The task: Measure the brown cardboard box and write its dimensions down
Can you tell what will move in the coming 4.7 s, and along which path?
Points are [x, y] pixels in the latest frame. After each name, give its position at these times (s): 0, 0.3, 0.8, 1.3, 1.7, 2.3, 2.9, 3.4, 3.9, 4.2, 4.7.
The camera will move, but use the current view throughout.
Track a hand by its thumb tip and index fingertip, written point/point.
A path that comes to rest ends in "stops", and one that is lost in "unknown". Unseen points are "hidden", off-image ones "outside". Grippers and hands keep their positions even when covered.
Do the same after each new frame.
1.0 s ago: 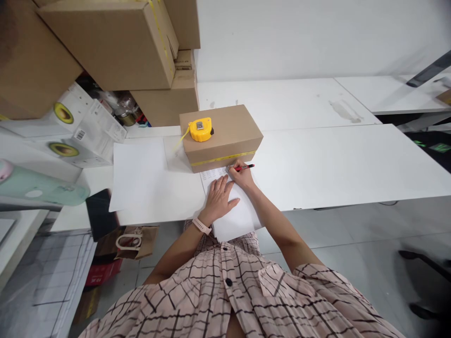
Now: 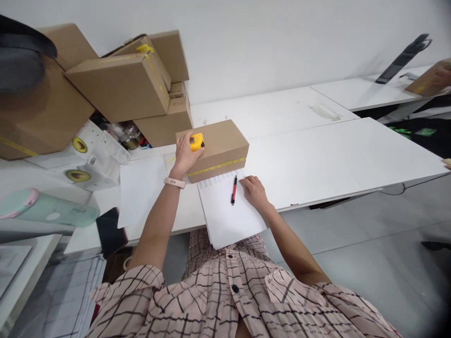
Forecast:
brown cardboard box with yellow tape: [214, 149] [214, 149] [214, 149] [214, 149] [214, 149] [214, 149] [214, 149] [214, 149] [211, 146] [209, 138] [206, 133]
yellow tape measure: [197, 142] [215, 158] [191, 148] [163, 151] [166, 150] [221, 191] [227, 172] [214, 179] [177, 164] [177, 151] [223, 180]
left hand: [203, 149]/[194, 132] [213, 154]/[211, 143] [192, 143]/[189, 137] [166, 143]/[166, 145] [169, 142]/[170, 145] [218, 181]/[223, 181] [222, 159]/[228, 164] [213, 172]/[212, 169] [178, 160]/[176, 157] [180, 146]/[176, 143] [228, 175]/[224, 170]
right hand: [249, 186]/[239, 183] [243, 166]/[237, 166] [226, 127]/[230, 129] [235, 128]/[239, 128] [233, 129]/[242, 134] [216, 113]/[216, 116] [210, 125]/[205, 127] [225, 112]/[221, 111] [236, 125]/[236, 122] [227, 110]/[225, 114] [224, 104]/[219, 113]

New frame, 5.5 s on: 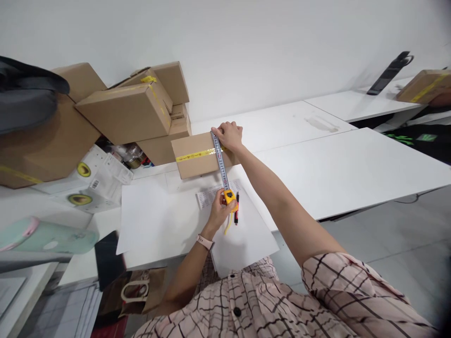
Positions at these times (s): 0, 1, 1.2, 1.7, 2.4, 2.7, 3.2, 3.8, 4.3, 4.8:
brown cardboard box with yellow tape: [205, 154] [206, 158] [208, 167] stops
yellow tape measure: [229, 199] [219, 218] [206, 238] [226, 260] [204, 210] [204, 209] [199, 211] stops
red and black pen: [237, 209] [237, 209] [237, 209] [237, 209] [240, 210] [245, 194] [240, 191] stops
left hand: [236, 201]/[227, 190] [223, 222]/[215, 205] [211, 243]/[202, 223] [232, 274]/[226, 241] [208, 217]/[200, 199] [207, 215]/[204, 201] [239, 217]/[232, 202] [239, 217]/[233, 203] unknown
right hand: [213, 126]/[217, 135] [215, 133]/[220, 137] [221, 156]/[224, 154] [250, 164]/[244, 177] [240, 202]/[235, 199] [241, 197]/[238, 192] [226, 190]/[231, 191] [228, 190]/[233, 194] stops

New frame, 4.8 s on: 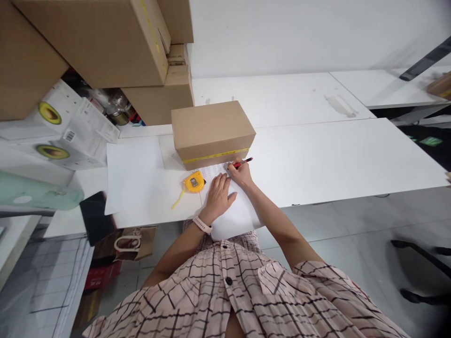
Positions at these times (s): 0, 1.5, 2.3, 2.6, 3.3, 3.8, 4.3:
yellow tape measure: [195, 182] [195, 182] [195, 182] [195, 182] [203, 183] [178, 147] [152, 128]
red and black pen: [241, 163] [242, 163] [243, 162] [245, 162] [236, 189] stops
left hand: [235, 192]/[230, 179] [235, 192]/[231, 179] [235, 192]/[231, 179] [235, 192]/[232, 179] [210, 188]/[199, 171] [179, 147]/[172, 132] [149, 118]/[153, 121]
right hand: [230, 164]/[234, 168] [231, 165]/[235, 168] [232, 165]/[236, 168] [234, 162]/[238, 167] [239, 176]/[231, 174] [252, 115]/[254, 118] [235, 113]/[240, 116]

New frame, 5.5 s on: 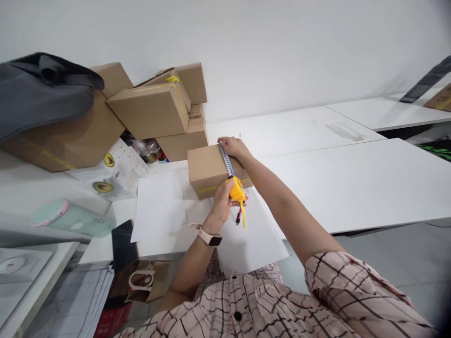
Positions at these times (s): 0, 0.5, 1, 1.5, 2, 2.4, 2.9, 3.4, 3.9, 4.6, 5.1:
brown cardboard box with yellow tape: [218, 170] [218, 170] [222, 168] [224, 159] [222, 156] [220, 155] [219, 160] [222, 169] stops
yellow tape measure: [237, 191] [237, 193] [196, 197] [191, 167] [232, 204] [235, 205] [229, 217] [236, 253] [222, 218] [204, 162] [204, 162]
red and black pen: [239, 214] [239, 214] [239, 214] [239, 214] [239, 214] [239, 214] [239, 214] [239, 214] [241, 210] [274, 207] [258, 191]
left hand: [234, 178]/[237, 183] [235, 181]/[239, 184] [199, 193]/[193, 187] [197, 164]/[191, 160] [237, 201]/[234, 194] [242, 207]/[236, 195] [234, 222]/[227, 205] [240, 267]/[236, 235] [229, 229]/[212, 200] [223, 190]/[224, 181] [246, 222]/[242, 205]
right hand: [221, 141]/[218, 141] [218, 142]/[217, 143] [254, 154]/[252, 153] [240, 131]/[238, 133] [235, 136]/[229, 125] [233, 138]/[225, 130] [230, 144]/[231, 133] [271, 167]/[257, 164] [242, 202]/[243, 203] [266, 206]/[264, 202] [242, 192]/[244, 196]

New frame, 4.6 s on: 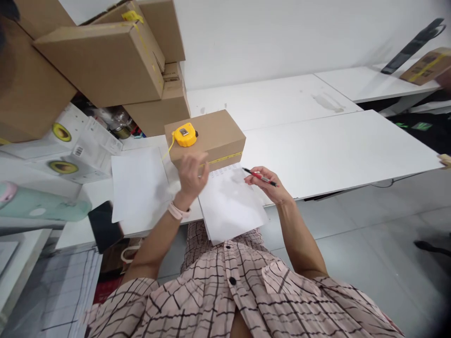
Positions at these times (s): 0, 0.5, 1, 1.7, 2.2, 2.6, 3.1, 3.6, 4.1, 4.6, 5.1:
red and black pen: [259, 177] [243, 163] [240, 164] [239, 164] [240, 164] [240, 164] [241, 163] [240, 163] [240, 163] [240, 163] [243, 181]
left hand: [208, 164]/[208, 155] [232, 194]/[228, 180] stops
right hand: [251, 177]/[249, 174] [227, 166]/[230, 170] [228, 166]/[233, 169] [228, 166]/[233, 170] [229, 167]/[233, 170] [229, 165]/[234, 170] [229, 167]/[234, 170] [229, 166]/[234, 170] [229, 166]/[234, 169] [230, 166]/[234, 169] [237, 176]/[234, 175]

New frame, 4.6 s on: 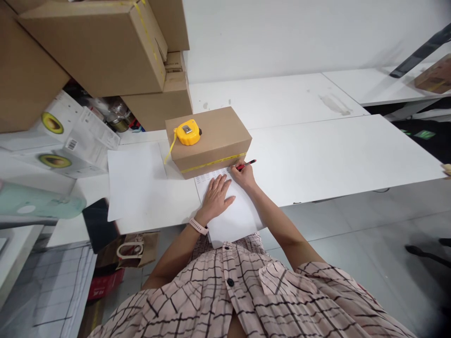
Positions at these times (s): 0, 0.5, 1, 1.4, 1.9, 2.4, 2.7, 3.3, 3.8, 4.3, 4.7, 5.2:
yellow tape measure: [188, 132] [188, 132] [187, 131] [223, 171] [212, 165] [147, 142] [153, 140] [209, 196] [225, 165] [224, 165] [199, 185] [161, 159]
red and black pen: [245, 165] [247, 184] [241, 196] stops
left hand: [233, 196]/[231, 181] [231, 197]/[230, 184] [196, 139]/[181, 122] [223, 166]/[222, 160] [210, 160]/[206, 150] [142, 132]/[146, 136] [148, 131]/[153, 135] [208, 196]/[214, 181] [223, 155]/[227, 158] [225, 156]/[229, 160] [202, 184]/[197, 169] [163, 158]/[160, 148]
right hand: [233, 167]/[237, 171] [240, 177]/[237, 177] [245, 184]/[236, 179] [251, 173]/[243, 171] [240, 152]/[243, 155] [234, 117]/[241, 123] [234, 119]/[237, 126] [222, 107]/[228, 115] [210, 110]/[204, 109] [212, 115]/[205, 113] [240, 94]/[234, 97] [239, 116]/[237, 116]

